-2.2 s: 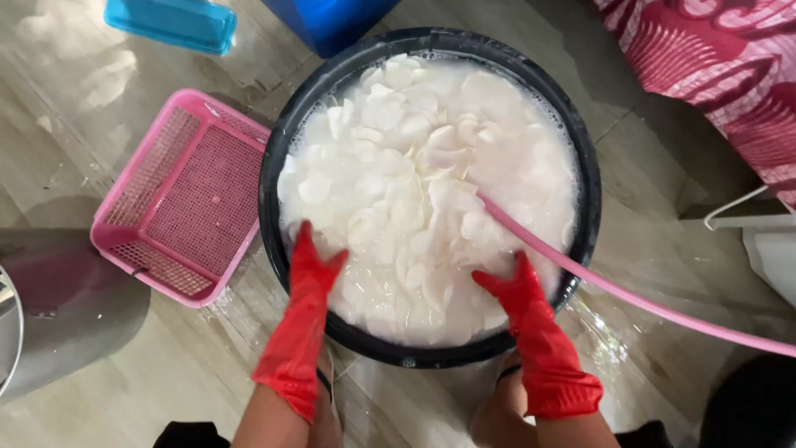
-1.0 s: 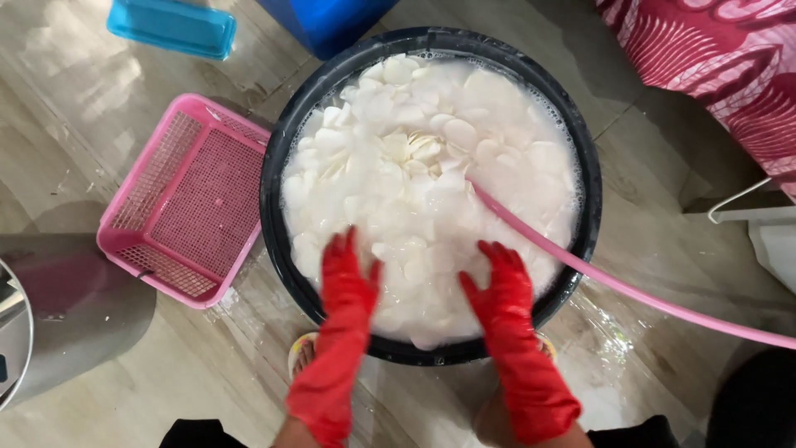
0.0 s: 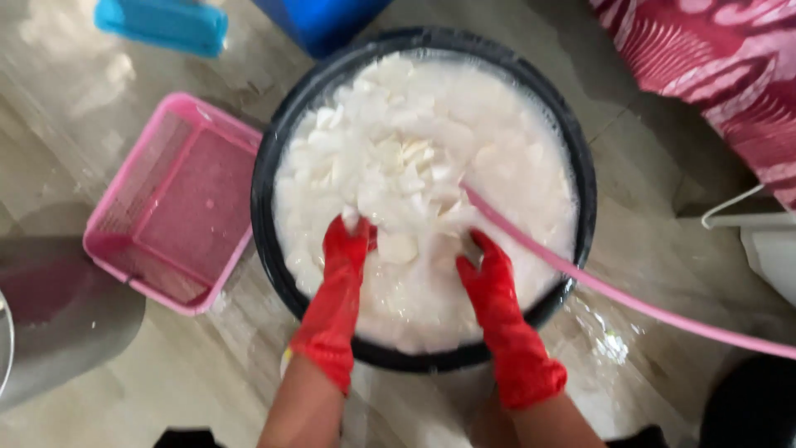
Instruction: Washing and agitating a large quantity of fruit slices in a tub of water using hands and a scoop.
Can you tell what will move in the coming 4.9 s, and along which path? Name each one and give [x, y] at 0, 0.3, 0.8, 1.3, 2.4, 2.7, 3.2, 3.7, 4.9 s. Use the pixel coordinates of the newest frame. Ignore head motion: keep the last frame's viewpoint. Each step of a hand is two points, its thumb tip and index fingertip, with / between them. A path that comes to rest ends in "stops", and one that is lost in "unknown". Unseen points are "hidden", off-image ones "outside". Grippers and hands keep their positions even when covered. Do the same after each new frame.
white fruit slices: [417, 202] [416, 208] [414, 203] [412, 207] [414, 205] [414, 205] [417, 201] [413, 205] [415, 229]
left hand: [379, 222]/[362, 218] [405, 241]/[392, 226] [429, 183]/[427, 159] [408, 228]/[402, 208] [388, 220]/[380, 227] [391, 228]/[376, 233] [436, 219]/[415, 186] [430, 239]/[412, 218] [399, 230]/[399, 222]
right hand: [455, 259]/[471, 232] [450, 266]/[463, 239] [480, 302]/[487, 273] [481, 306]/[491, 276] [485, 300]/[493, 273] [484, 298]/[493, 274] [483, 296]/[492, 273] [485, 302]/[494, 275] [444, 243]/[462, 233]

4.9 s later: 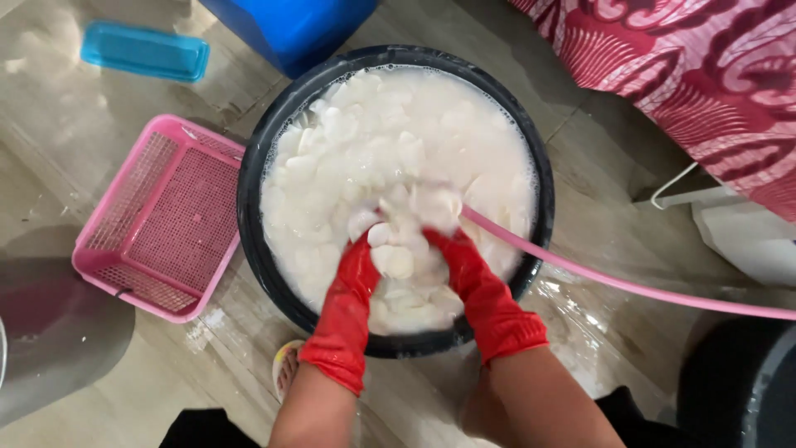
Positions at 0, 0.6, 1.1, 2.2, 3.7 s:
white fruit slices: [398, 218] [393, 202] [395, 195] [380, 187] [380, 187]
left hand: [383, 219]/[383, 214] [386, 219]/[365, 209] [358, 250]/[349, 235] [408, 228]/[365, 199] [441, 330]/[444, 307]
right hand: [425, 228]/[442, 220] [423, 229]/[425, 206] [435, 230]/[439, 217] [432, 243]/[453, 213] [505, 234]/[517, 208]

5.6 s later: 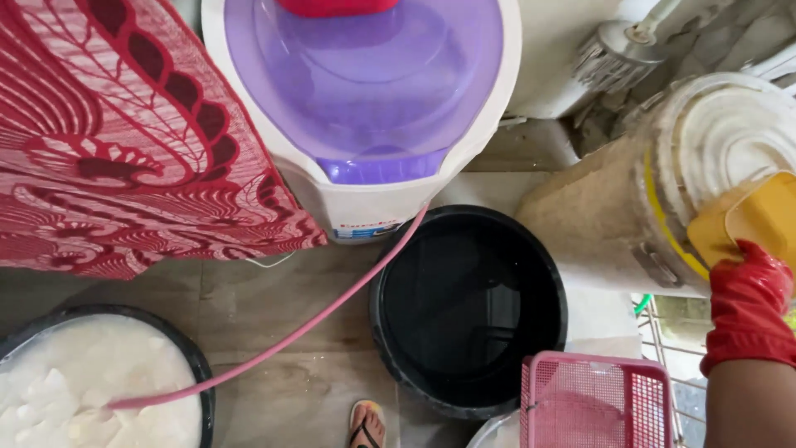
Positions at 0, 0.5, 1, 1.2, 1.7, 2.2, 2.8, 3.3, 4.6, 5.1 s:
yellow plastic container: [750, 224] [425, 319] outside outside outside outside [150, 408] outside outside [19, 431]
pink hose: [298, 333] [298, 333] [298, 333] [298, 333] [298, 333] [298, 333] [298, 333] [298, 333] [124, 340] [138, 342]
right hand: [727, 260]/[740, 234] [427, 386]/[420, 368] outside outside outside outside [149, 421]/[179, 390] outside [72, 417]/[68, 400] [69, 447]/[79, 423]

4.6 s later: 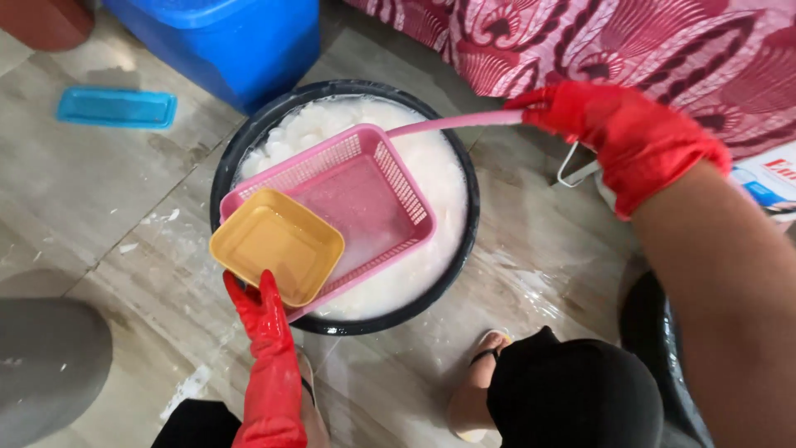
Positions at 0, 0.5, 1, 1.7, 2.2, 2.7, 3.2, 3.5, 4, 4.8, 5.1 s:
pink plastic strainer basket: [338, 218] [338, 218] [338, 218] [338, 218] [338, 218] [338, 218] [338, 218] [326, 213] [345, 209] [355, 212] [354, 215]
yellow plastic container: [276, 245] [398, 123] [445, 98] [413, 83] [340, 176] [226, 236] [306, 230] [275, 244] [286, 218] [291, 226] [324, 226]
pink hose: [504, 118] [538, 119] [554, 118] [671, 90] [721, 124] [742, 269] hidden hidden hidden hidden hidden
left hand: [264, 267]/[225, 265] [366, 176]/[371, 167] [468, 149]/[488, 139] [431, 133]/[448, 122] [355, 214]/[366, 195] [252, 274]/[271, 241] [265, 263]/[260, 249] [286, 250]/[220, 243] [305, 229]/[259, 201] [318, 239]/[269, 224] [321, 252]/[282, 238]
right hand: [527, 119]/[508, 109] [575, 122]/[554, 120] [600, 113]/[584, 103] [584, 79]/[662, 56] [754, 77]/[767, 73] [647, 283]/[647, 280] [502, 178]/[499, 156] [398, 270]/[387, 251] [404, 278]/[401, 268] [406, 280]/[404, 264] [396, 279]/[406, 253]

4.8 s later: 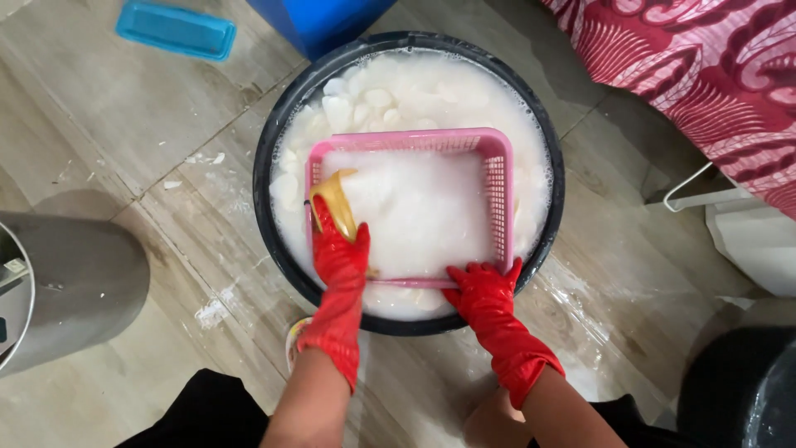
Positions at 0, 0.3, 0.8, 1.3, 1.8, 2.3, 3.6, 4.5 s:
yellow plastic container: [336, 205] [372, 210] [387, 224] [452, 278] [490, 293] [447, 349] [373, 370] [343, 219]
left hand: [363, 224]/[313, 199] [363, 239]/[325, 213] [374, 254]/[337, 219] [431, 303]/[389, 258] [380, 264]/[393, 258] [404, 338]/[399, 308] [358, 374]/[344, 329] [346, 247]/[316, 183]
right hand: [450, 292]/[452, 272] [440, 291]/[457, 263] [409, 295]/[453, 257] [486, 300]/[516, 302] [539, 319]/[556, 308] [496, 349]/[508, 326] [475, 302]/[492, 303] [473, 291]/[503, 266]

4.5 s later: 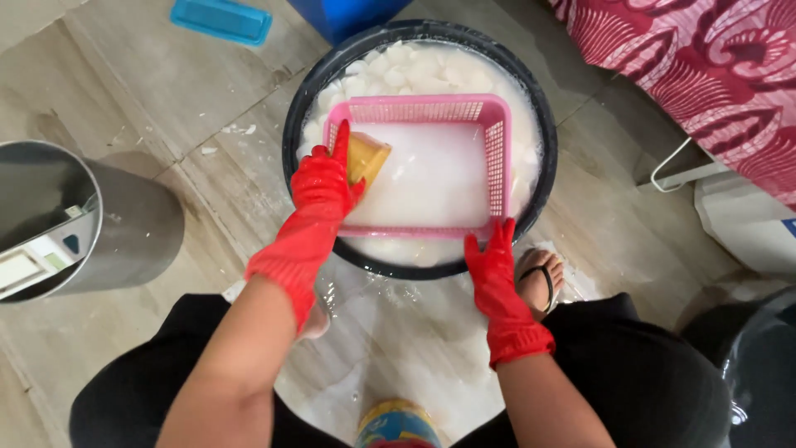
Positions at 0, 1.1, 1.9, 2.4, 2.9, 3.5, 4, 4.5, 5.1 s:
yellow plastic container: [363, 162] [384, 198] [379, 321] [389, 321] [423, 321] [364, 164] [377, 198] [389, 243] [371, 320]
left hand: [364, 187]/[343, 128] [349, 228]/[333, 204] [342, 312]/[352, 275] [379, 330]/[380, 287] [406, 352]/[429, 303] [370, 185]/[348, 138] [346, 210]/[331, 194] [341, 245]/[337, 226] [336, 299]/[345, 272]
right hand: [473, 234]/[500, 216] [468, 244]/[484, 230] [483, 242]/[488, 223] [474, 241]/[487, 226] stops

